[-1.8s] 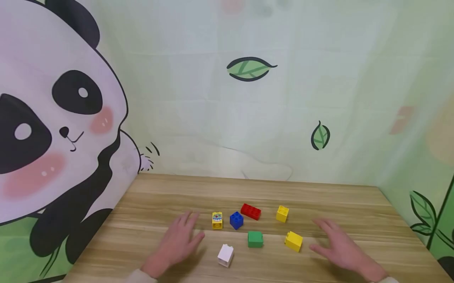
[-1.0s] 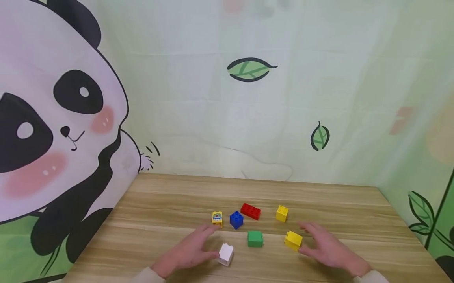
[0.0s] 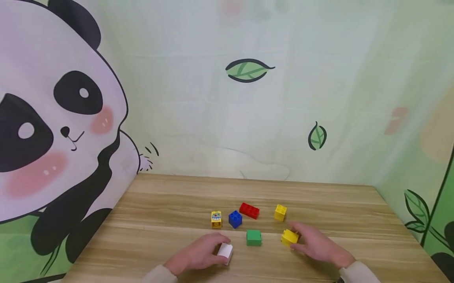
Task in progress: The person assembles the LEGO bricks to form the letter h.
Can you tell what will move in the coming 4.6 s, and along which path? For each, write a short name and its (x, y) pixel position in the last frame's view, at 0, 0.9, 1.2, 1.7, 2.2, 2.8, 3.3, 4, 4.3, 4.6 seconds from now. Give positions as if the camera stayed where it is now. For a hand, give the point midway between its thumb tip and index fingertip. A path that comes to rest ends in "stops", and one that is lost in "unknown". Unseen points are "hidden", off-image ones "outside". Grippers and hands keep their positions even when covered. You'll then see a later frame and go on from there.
white square brick: (225, 252) (229, 252) (229, 253) (230, 253) (233, 252) (235, 253) stops
plain yellow square brick: (289, 238) (287, 238) (286, 237) (286, 239) (282, 239) (268, 240) (261, 243) (250, 242) (247, 242) (244, 243)
right hand: (280, 227) (277, 229) (276, 228) (276, 230) (272, 229) (260, 231) (254, 234) (244, 232) (243, 232) (239, 234)

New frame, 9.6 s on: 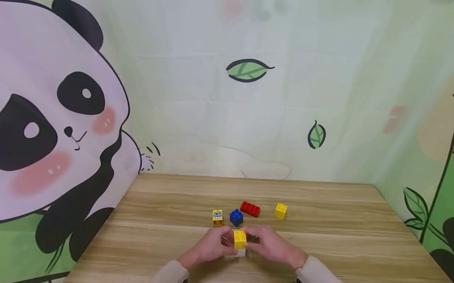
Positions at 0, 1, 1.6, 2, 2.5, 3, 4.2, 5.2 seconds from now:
white square brick: (240, 252) (240, 253) (232, 249) (218, 246) (202, 243) (196, 240) (191, 239) (191, 239)
plain yellow square brick: (240, 239) (240, 238) (232, 235) (220, 233) (204, 230) (197, 227) (190, 230) (190, 230)
left hand: (234, 237) (234, 237) (228, 235) (217, 232) (202, 228) (196, 225) (196, 211) (217, 209)
right hand: (235, 231) (236, 231) (229, 226) (218, 223) (204, 220) (199, 219) (212, 224) (253, 225)

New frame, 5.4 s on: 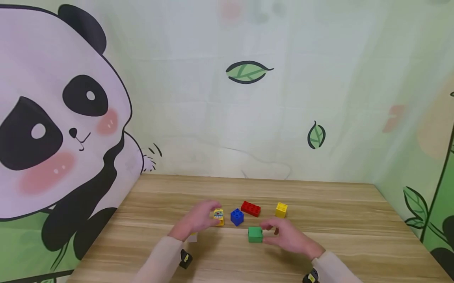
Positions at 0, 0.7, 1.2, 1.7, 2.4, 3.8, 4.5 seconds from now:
yellow brick with printed picture: (219, 217) (219, 217) (219, 217) (219, 217) (221, 223) (229, 238) (229, 239)
left hand: (219, 209) (220, 208) (221, 209) (219, 208) (220, 217) (228, 230) (228, 234)

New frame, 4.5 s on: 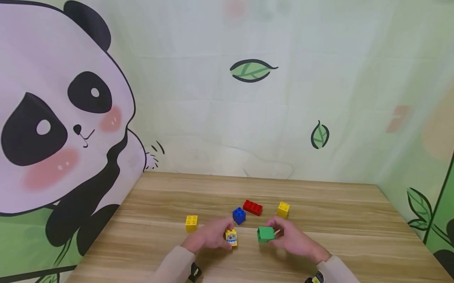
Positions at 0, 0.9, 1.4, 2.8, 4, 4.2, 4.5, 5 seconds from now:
yellow brick with printed picture: (231, 237) (236, 239) (242, 240) (262, 247) (275, 244) (277, 242) (280, 239) (286, 234)
green square brick: (266, 234) (263, 234) (265, 233) (271, 232) (278, 232) (280, 230) (282, 227) (287, 224)
left hand: (230, 232) (234, 233) (239, 232) (257, 241) (268, 237) (270, 234) (271, 232) (276, 227)
right hand: (261, 228) (257, 227) (258, 226) (263, 223) (268, 223) (271, 221) (273, 219) (277, 216)

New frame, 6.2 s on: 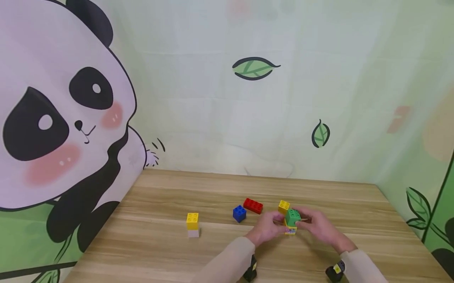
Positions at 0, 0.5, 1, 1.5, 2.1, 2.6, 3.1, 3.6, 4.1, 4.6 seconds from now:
left hand: (282, 219) (282, 218) (282, 217) (284, 216) (286, 217) (281, 217) (259, 217) (231, 206) (210, 208) (200, 211)
right hand: (285, 210) (285, 210) (284, 210) (285, 210) (288, 209) (288, 209) (287, 206) (277, 203) (260, 203) (251, 204)

